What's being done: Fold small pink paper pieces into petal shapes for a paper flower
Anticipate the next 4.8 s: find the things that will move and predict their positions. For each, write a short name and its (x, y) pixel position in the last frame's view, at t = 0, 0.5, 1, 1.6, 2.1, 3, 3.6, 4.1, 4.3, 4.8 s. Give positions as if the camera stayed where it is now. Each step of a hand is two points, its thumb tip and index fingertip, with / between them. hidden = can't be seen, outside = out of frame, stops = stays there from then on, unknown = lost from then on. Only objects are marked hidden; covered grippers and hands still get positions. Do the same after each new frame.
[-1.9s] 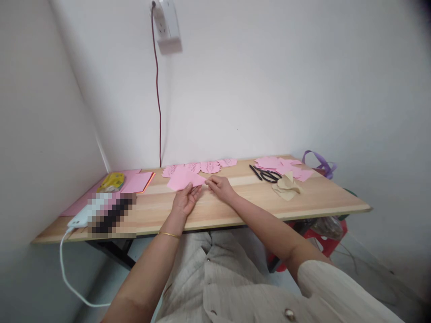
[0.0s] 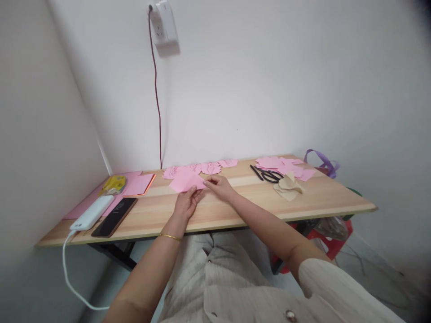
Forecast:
folded pink paper piece: (187, 181) (192, 179) (196, 180) (196, 184) (197, 182) (200, 179) (200, 178) (198, 177) (195, 177) (198, 197)
left hand: (197, 187)/(195, 185) (197, 186)/(194, 187) (191, 185)/(187, 190) (186, 183)/(186, 185) (198, 187)/(196, 186) (206, 191)/(206, 191) (209, 195)/(208, 190) (214, 195)/(210, 191) (208, 190)/(205, 189) (184, 191)/(185, 193)
right hand: (204, 183)/(204, 185) (204, 182)/(208, 188) (205, 183)/(211, 188) (204, 189)/(210, 193) (207, 181)/(208, 188) (207, 181)/(212, 188) (208, 181)/(212, 188) (208, 179)/(208, 185) (207, 181)/(208, 187) (206, 193)/(211, 197)

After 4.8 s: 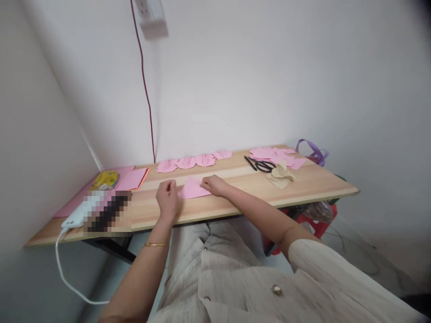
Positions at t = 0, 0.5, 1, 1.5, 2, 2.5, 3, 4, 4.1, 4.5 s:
folded pink paper piece: (193, 189) (192, 190) (193, 190) (195, 190) (196, 192) (198, 186) (203, 198) (196, 201) (198, 198) (198, 197)
left hand: (179, 183)/(179, 185) (212, 216)/(206, 196) (211, 223)/(208, 195) (204, 221)/(201, 197) (193, 223)/(188, 201) (203, 221)/(194, 197) (208, 241)/(206, 208) (190, 211)/(190, 216) (190, 207)/(190, 213) (188, 202)/(192, 201)
right hand: (201, 185)/(206, 189) (202, 187)/(205, 183) (209, 202)/(210, 196) (216, 203)/(214, 197) (217, 203)/(216, 197) (203, 201)/(206, 195) (220, 232)/(214, 210) (213, 223)/(211, 202) (212, 205)/(211, 190) (212, 192)/(206, 194)

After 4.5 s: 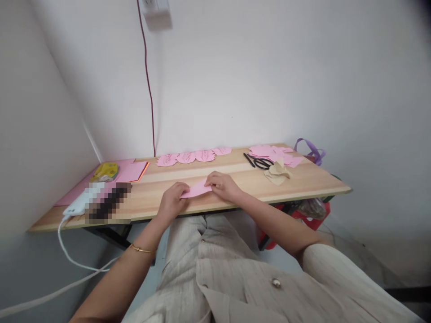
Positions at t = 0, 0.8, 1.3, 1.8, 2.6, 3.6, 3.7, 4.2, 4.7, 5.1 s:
folded pink paper piece: (197, 189) (199, 193) (199, 192) (200, 193) (204, 191) (205, 202) (205, 202) (209, 197) (207, 192) (208, 192)
left hand: (187, 194)/(191, 193) (189, 197)/(185, 204) (191, 196)/(184, 204) (190, 199)/(184, 204) (197, 203)/(202, 202) (196, 216)/(198, 212) (194, 213)/(196, 212) (198, 194)/(198, 196) (197, 191)/(190, 201) (200, 200)/(201, 194)
right hand: (211, 186)/(205, 188) (209, 194)/(214, 197) (210, 193)/(214, 197) (210, 194)/(214, 197) (213, 194)/(209, 188) (214, 212)/(211, 211) (213, 210)/(210, 210) (205, 189)/(205, 191) (204, 184)/(205, 185) (201, 187)/(200, 186)

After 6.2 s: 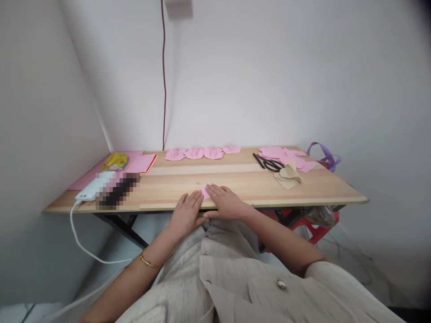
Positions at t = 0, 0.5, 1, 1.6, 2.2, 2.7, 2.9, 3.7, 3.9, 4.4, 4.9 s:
folded pink paper piece: (205, 193) (202, 195) (210, 200) (205, 184) (198, 186) (197, 183) (201, 184) (193, 188) (193, 188) (198, 188) (200, 189)
black-handled scissors: (271, 164) (271, 164) (271, 164) (271, 164) (264, 161) (259, 159) (252, 153) (213, 168) (224, 176) (224, 178) (216, 183)
left hand: (205, 219)/(205, 198) (199, 217)/(202, 200) (195, 205)/(198, 205) (197, 193)/(194, 188) (188, 186)/(188, 182) (193, 183)/(195, 181) (203, 180)/(204, 178) (215, 181)/(216, 188) (227, 196)/(227, 197) (196, 188)/(195, 190) (196, 190)/(195, 191)
right hand: (204, 218)/(205, 189) (201, 222)/(203, 192) (218, 204)/(215, 198) (214, 186)/(217, 193) (261, 156)/(261, 159) (264, 160)/(265, 158) (251, 157)/(252, 153) (227, 172)/(225, 172) (222, 180)/(217, 187) (225, 184)/(228, 183) (219, 189)/(220, 185)

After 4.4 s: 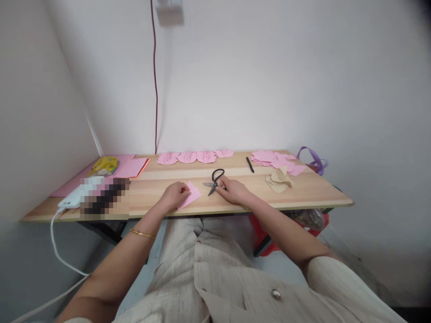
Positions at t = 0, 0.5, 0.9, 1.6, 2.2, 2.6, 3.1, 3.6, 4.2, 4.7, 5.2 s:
folded pink paper piece: (191, 194) (192, 195) (189, 198) (187, 203) (187, 204) (189, 206) (190, 205) (190, 204) (188, 205) stops
black-handled scissors: (216, 183) (209, 188) (208, 191) (209, 191) (207, 199) (208, 200) (205, 202) (204, 203) (200, 204) (201, 204) (197, 205)
left hand: (189, 193)/(187, 195) (189, 195)/(188, 196) (188, 196)/(195, 196) (190, 197)/(187, 199) (189, 197)/(191, 196) (190, 202)/(196, 200) (189, 202)/(196, 200) (189, 201)/(196, 198) (190, 200)/(196, 198) (187, 201)/(194, 193) (187, 201)/(193, 192)
right hand: (217, 189)/(221, 187) (212, 194)/(213, 190) (214, 202)/(210, 197) (216, 201)/(212, 198) (217, 210)/(211, 207) (216, 212)/(211, 207) (213, 216)/(209, 211) (209, 217)/(207, 212) (206, 219)/(204, 214) (207, 218)/(204, 213) (203, 220)/(202, 215)

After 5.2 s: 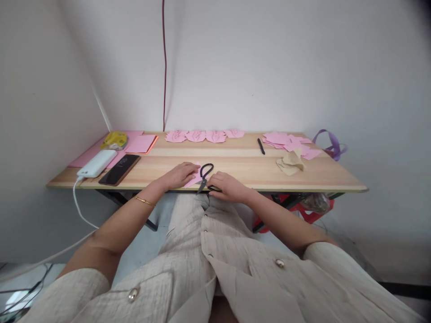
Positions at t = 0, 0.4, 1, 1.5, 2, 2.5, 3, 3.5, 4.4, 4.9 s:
folded pink paper piece: (195, 179) (194, 179) (195, 176) (194, 171) (192, 170) (192, 170) (190, 170) (194, 173) (198, 161) (198, 163)
black-handled scissors: (206, 179) (203, 180) (202, 188) (238, 157) (241, 157) stops
left hand: (195, 176)/(202, 169) (196, 176)/(201, 170) (195, 175)/(200, 169) (190, 170)/(191, 170) (196, 178)/(195, 158) (194, 169)/(195, 161) (190, 164)/(192, 163) (189, 174)/(189, 168) (197, 152)/(197, 154) (190, 149)/(188, 149)
right hand: (212, 194)/(210, 190) (208, 196)/(206, 191) (209, 199)/(206, 195) (232, 166)/(234, 158) (196, 166)/(194, 164) (274, 132)/(272, 132) (234, 142)/(231, 142) (195, 193)/(195, 183) (202, 156)/(206, 158) (203, 159)/(207, 161)

